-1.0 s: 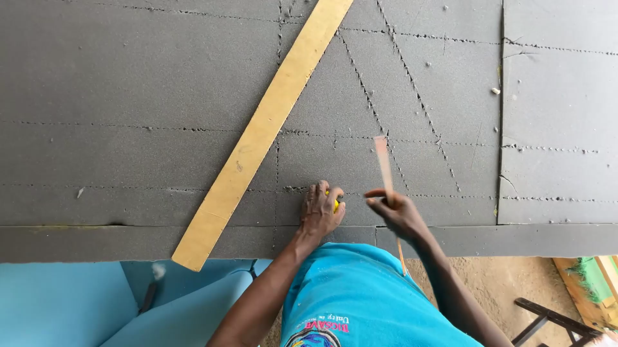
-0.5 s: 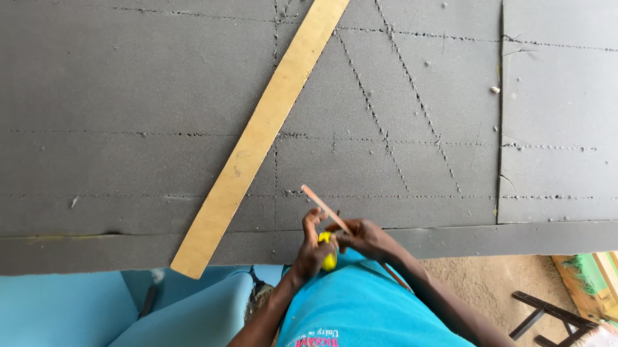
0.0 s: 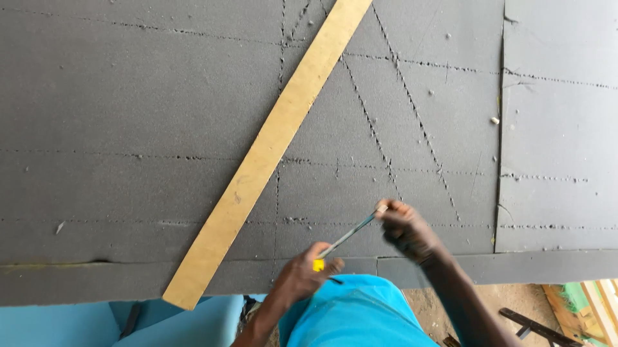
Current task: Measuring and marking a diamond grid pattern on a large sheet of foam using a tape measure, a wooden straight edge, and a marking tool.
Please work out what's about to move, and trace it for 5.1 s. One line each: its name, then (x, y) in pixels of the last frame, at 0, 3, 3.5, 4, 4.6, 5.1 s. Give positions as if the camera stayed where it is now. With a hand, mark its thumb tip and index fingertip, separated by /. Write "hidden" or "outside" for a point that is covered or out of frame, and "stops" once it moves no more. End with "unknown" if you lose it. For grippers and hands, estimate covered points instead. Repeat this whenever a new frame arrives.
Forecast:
yellow tape measure: (318, 264) outside outside outside outside (187, 48)
orange hacksaw blade: (401, 236) outside outside (316, 50) (361, 137) (365, 137)
left hand: (340, 261)/(331, 247) outside unknown
right hand: (380, 217)/(380, 212) outside outside (312, 43)/(310, 44) (357, 121)/(354, 131) (360, 119)/(357, 127)

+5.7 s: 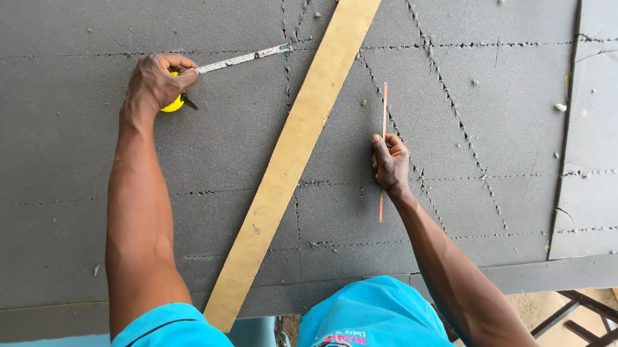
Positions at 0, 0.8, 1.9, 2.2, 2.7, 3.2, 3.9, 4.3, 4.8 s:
yellow tape measure: (173, 96) hidden (282, 263) (285, 264) (288, 269) (289, 285) (287, 276) (291, 285) (310, 335)
orange hacksaw blade: (383, 151) (381, 161) (383, 258) (383, 260) (381, 259) (385, 260) (383, 263) (381, 261) (380, 273)
right hand: (375, 137)/(376, 147) (374, 142)/(374, 152) (364, 257)/(366, 253) (367, 257)/(367, 256) (363, 258)/(363, 252) (367, 262)/(365, 256) (365, 263)/(363, 255) (365, 263)/(363, 257) (364, 275)/(358, 269)

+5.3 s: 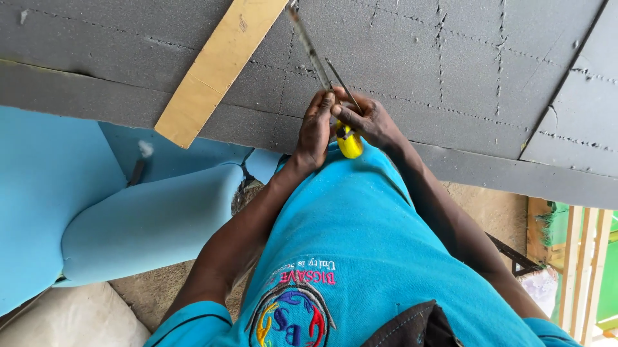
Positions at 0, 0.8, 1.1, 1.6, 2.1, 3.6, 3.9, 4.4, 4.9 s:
yellow tape measure: (350, 143) (379, 137) (377, 132) (376, 128) (377, 129) (219, 61) (205, 57) (199, 68) (201, 72)
orange hacksaw blade: (357, 106) (376, 107) (378, 103) (377, 100) (378, 101) (352, 78) (345, 75) (337, 78) (335, 75)
left hand: (330, 92)/(345, 92) (307, 88)/(314, 98) (306, 85)/(314, 95) (307, 82)/(315, 92) (309, 85)/(316, 94) (276, 66)/(269, 61) (275, 59)/(266, 56) (261, 58)/(261, 52) (257, 55)/(264, 52)
right hand: (334, 110)/(329, 102) (360, 110)/(363, 117) (360, 108)/(360, 112) (360, 103)/(362, 109) (359, 104)/(364, 112) (337, 78)/(340, 83) (324, 73)/(329, 81) (323, 70)/(323, 70) (320, 69)/(319, 71)

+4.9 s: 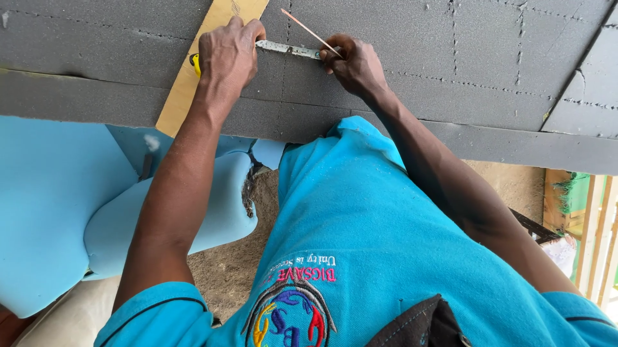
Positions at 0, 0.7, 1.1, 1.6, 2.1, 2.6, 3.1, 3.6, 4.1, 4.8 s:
yellow tape measure: (196, 64) (198, 61) (198, 60) (198, 60) (198, 60) (199, 60) (198, 60) (198, 58) (200, 56) (225, 55)
orange hacksaw blade: (338, 55) (336, 53) (335, 53) (335, 52) (336, 53) (336, 53) (382, 36) (463, 72) (436, 109) (363, 113)
left hand: (253, 40)/(260, 35) (264, 42)/(254, 42) (252, 41)/(254, 38) (251, 45)/(262, 35) (253, 43)/(262, 38) (266, 42)/(260, 40) (265, 40)/(260, 40) (265, 40)/(261, 40) (266, 39)/(262, 38) (261, 34)/(260, 36)
right hand: (322, 50)/(321, 53) (322, 48)/(320, 54) (321, 48)/(320, 54) (321, 47)/(319, 54) (323, 48)/(319, 49) (323, 48)/(319, 49) (378, 44)/(369, 38) (489, 53)/(481, 48) (440, 76)/(427, 63) (351, 93)/(341, 97)

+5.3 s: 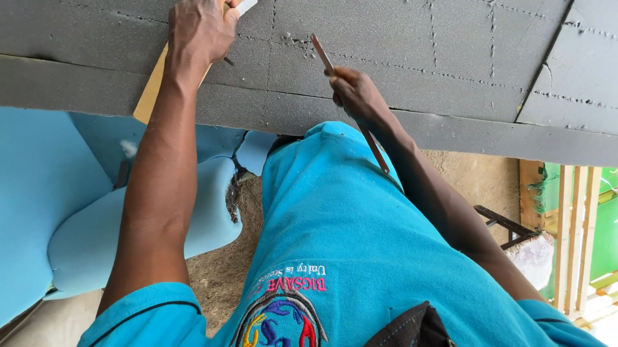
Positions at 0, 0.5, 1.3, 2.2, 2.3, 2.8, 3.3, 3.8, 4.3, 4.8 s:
yellow tape measure: (214, 21) (213, 21) outside (98, 32) stops
wooden straight edge: (155, 82) (155, 82) (155, 82) outside outside outside outside outside outside (281, 44)
orange hacksaw blade: (348, 100) (347, 104) (405, 149) (430, 129) (433, 128) (453, 117) (481, 79) (477, 74) (476, 72) (480, 65)
left hand: (233, 9)/(230, 9) (234, 8)/(228, 12) outside (228, 57)/(177, 18) (234, 60)/(189, 25) (322, 112)/(273, 84) (313, 68)/(256, 56) (343, 53)/(286, 44) (331, 60)/(283, 46) (332, 97)/(279, 77)
right hand: (333, 80)/(322, 79) (332, 83)/(320, 84) (397, 120)/(385, 113) (425, 101)/(412, 93) (430, 100)/(417, 92) (455, 87)/(442, 77) (494, 54)/(487, 43) (488, 49)/(480, 40) stops

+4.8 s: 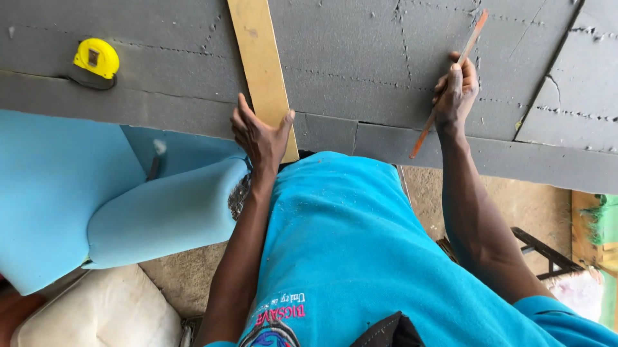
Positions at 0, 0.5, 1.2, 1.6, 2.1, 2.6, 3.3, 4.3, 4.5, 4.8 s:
wooden straight edge: (262, 63) (259, 54) (244, 79) (250, 82) (249, 64) (242, 38) (236, 19) stops
orange hacksaw blade: (450, 85) (447, 84) (445, 84) (445, 85) (443, 88) (441, 92) stops
left hand: (292, 115)/(241, 96) (301, 138)/(249, 117) (275, 142)/(230, 119) (280, 141)/(234, 118) (285, 143)/(237, 117) stops

